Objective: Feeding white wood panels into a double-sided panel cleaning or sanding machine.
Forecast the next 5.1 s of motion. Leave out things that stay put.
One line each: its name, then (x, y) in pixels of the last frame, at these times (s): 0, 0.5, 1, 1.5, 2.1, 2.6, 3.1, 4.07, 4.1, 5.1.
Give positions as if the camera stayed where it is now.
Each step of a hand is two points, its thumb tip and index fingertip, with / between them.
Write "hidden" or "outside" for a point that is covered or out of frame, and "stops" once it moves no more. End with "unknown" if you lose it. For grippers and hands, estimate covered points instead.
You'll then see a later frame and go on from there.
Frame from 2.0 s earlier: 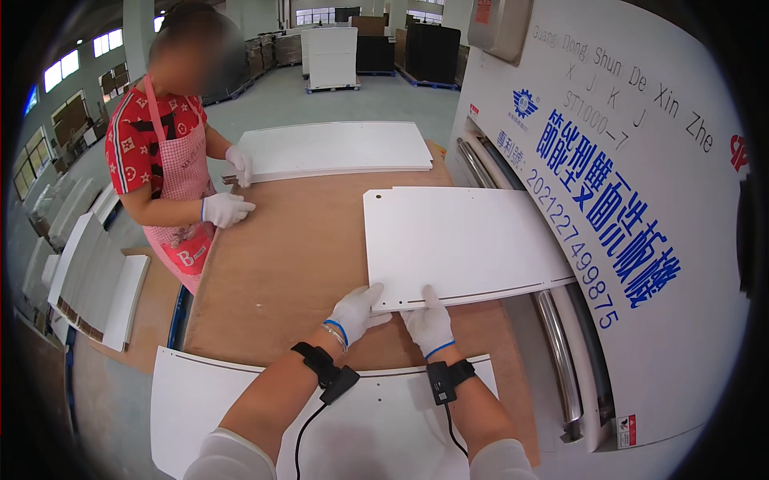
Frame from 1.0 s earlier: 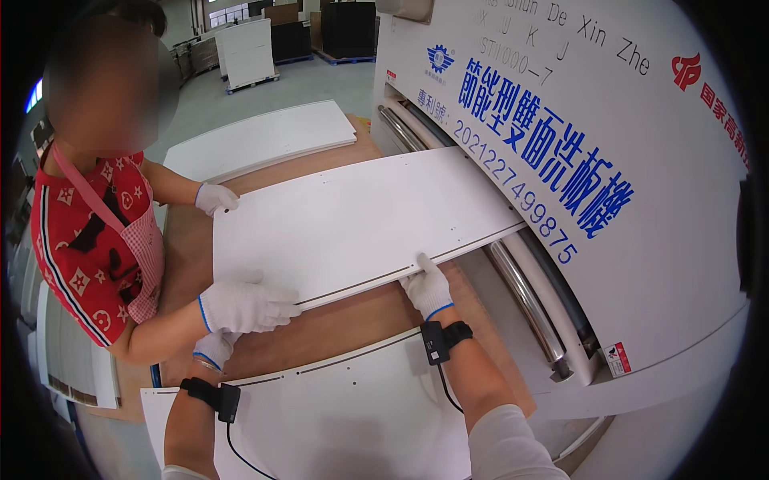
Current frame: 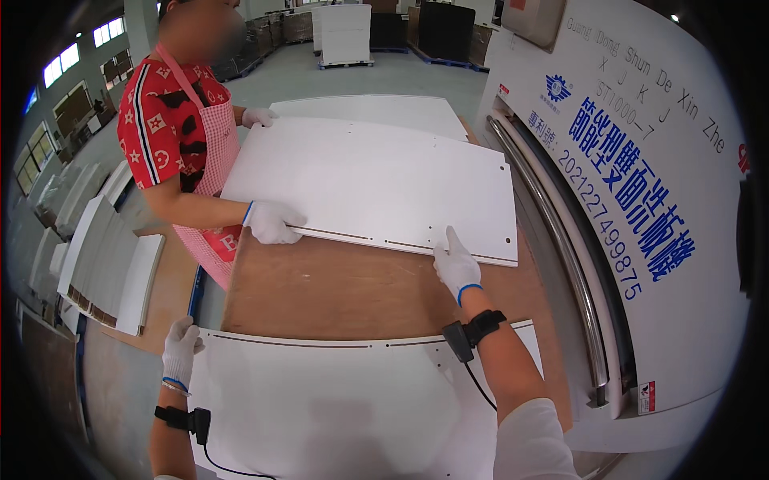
white drilled wood panel: (379, 186) (347, 197) (325, 215) (72, 281) stops
left hand: (193, 328)/(191, 320) (185, 393)/(182, 384) (185, 434)/(176, 424) (178, 449)/(169, 439) (200, 434)/(189, 422) (197, 427)/(195, 425) (197, 421)/(201, 422) (185, 420)/(192, 421) (186, 419)/(192, 420) (188, 414)/(195, 415)
right hand: (441, 249)/(448, 233) (402, 262)/(409, 242) (411, 263)/(422, 251) (327, 382)/(327, 379) outside outside outside outside outside (438, 470)/(428, 479)

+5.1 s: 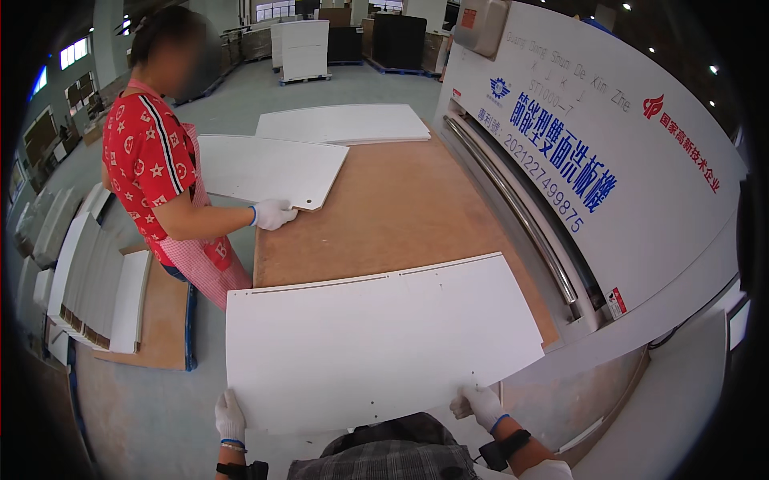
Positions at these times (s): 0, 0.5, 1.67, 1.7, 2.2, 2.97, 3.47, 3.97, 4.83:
left hand: (227, 390)/(230, 394) (233, 386)/(229, 389) (531, 406)/(532, 382) (538, 409)/(538, 387) (580, 418)/(575, 410) (653, 358)/(648, 353) (673, 321)/(669, 319) (679, 293)/(676, 291) (670, 245)/(666, 243)
right hand: (462, 389)/(456, 401) (461, 384)/(455, 398) outside outside outside (653, 400)/(650, 401) (647, 419)/(646, 418) (677, 350)/(673, 352) (675, 288)/(674, 289)

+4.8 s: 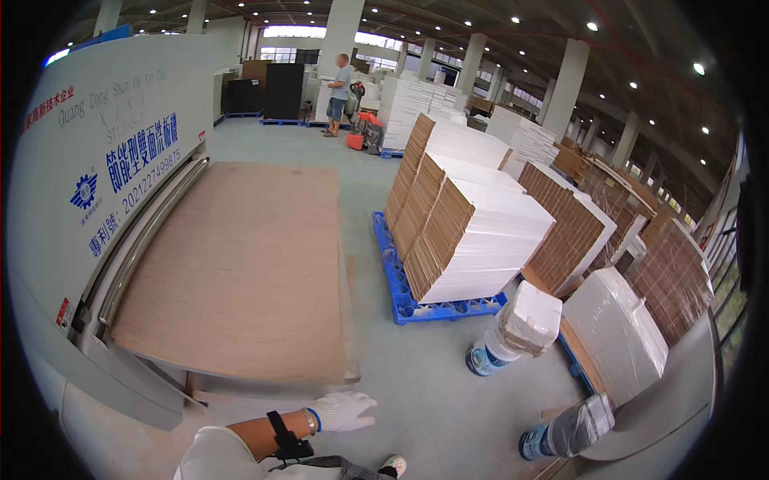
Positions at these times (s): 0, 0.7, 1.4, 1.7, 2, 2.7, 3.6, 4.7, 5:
white drilled wood panel: (469, 132) (469, 132) (469, 132) (469, 132) (469, 132) (427, 118) (411, 123) (333, 123) (301, 138)
left hand: (358, 423)/(356, 406) (377, 317)/(373, 309) (350, 203)/(346, 201) (340, 168)/(337, 169) (334, 159)/(332, 160) (337, 140)/(336, 142) (386, 118)/(388, 123) (317, 139)/(309, 141) (299, 164)/(289, 165)
right hand: outside (429, 280)/(424, 287) (381, 185)/(378, 190) (383, 153)/(380, 156) (396, 133)/(398, 135) (405, 122)/(407, 123) (423, 127)/(426, 129) (367, 126)/(358, 127) (330, 132)/(321, 135)

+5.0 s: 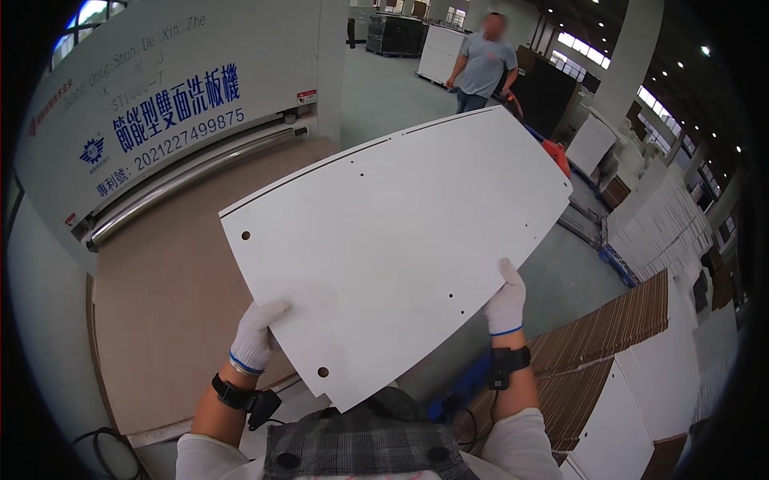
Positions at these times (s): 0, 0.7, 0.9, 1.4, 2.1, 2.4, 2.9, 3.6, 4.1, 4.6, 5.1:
white drilled wood panel: (396, 240) (323, 238) (329, 239) (330, 246) (320, 250) (308, 255) (310, 259) (316, 260) (325, 253) (403, 240) (500, 195)
left hand: (284, 306)/(291, 287) (231, 331)/(232, 316) (235, 330)/(235, 315) (233, 329)/(234, 316) (224, 327)/(224, 312) (222, 329)/(223, 315) (222, 335)/(222, 325) (222, 338)/(221, 327) (225, 334)/(230, 325) (280, 270)/(284, 257) (306, 266)/(312, 255)
right hand: (506, 260)/(490, 250) (395, 240)/(382, 237) (393, 243)/(380, 241) (391, 251)/(377, 250) (380, 262)/(366, 261) (377, 264)/(364, 263) (376, 268)/(361, 269) (373, 270)/(361, 270) (382, 269)/(370, 269) (440, 279)/(427, 275) (478, 224)/(468, 221)

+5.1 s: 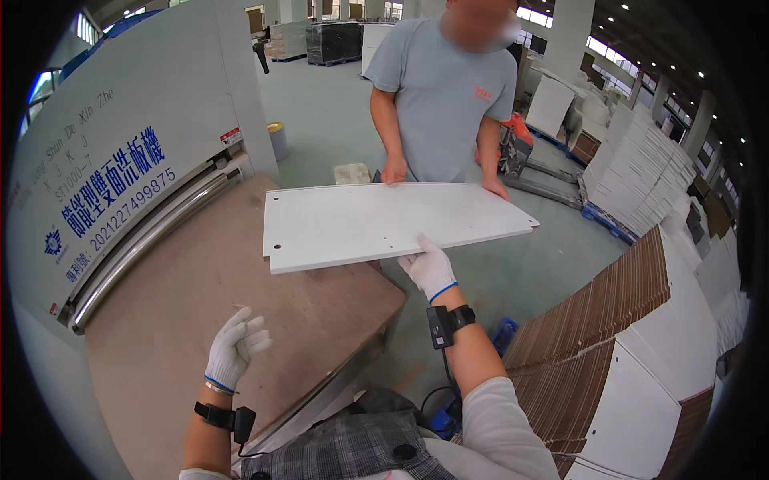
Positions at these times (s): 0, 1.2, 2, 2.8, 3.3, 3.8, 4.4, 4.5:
white drilled wood panel: (400, 222) (114, 302) stops
left hand: (241, 326)/(248, 311) (206, 382)/(210, 371) (198, 420)/(206, 414) (219, 413)/(226, 408) stops
right hand: (420, 235)/(411, 233) (386, 337)/(374, 337) (330, 367)/(319, 373) (342, 359)/(332, 365) (343, 358)/(336, 364) (349, 358)/(342, 364) (365, 355)/(362, 354) (362, 351)/(361, 349)

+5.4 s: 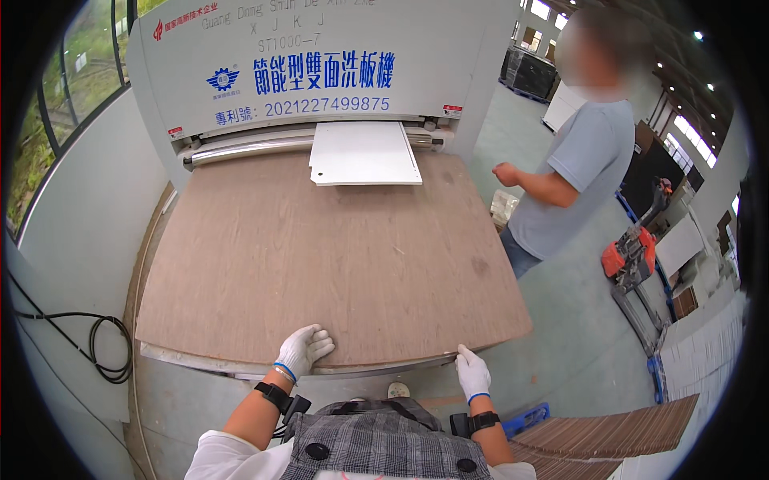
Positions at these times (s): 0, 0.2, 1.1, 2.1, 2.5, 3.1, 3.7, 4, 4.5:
white drilled wood panel: hidden hidden hidden hidden hidden (648, 449) (585, 354) (407, 304) (281, 255)
left hand: (312, 327)/(319, 328) (315, 325)/(323, 326) (542, 360)/(541, 361) (661, 462)/(676, 442) (644, 434)/(667, 414) (635, 341)/(629, 351) (411, 302)/(413, 299) (233, 343)/(241, 337) (203, 378)/(207, 371)
right hand: (461, 356)/(462, 349) (462, 360)/(461, 353) (539, 445)/(530, 444) outside outside/(632, 478) outside (575, 426)/(581, 401) (450, 367)/(442, 343) (339, 258)/(325, 255)

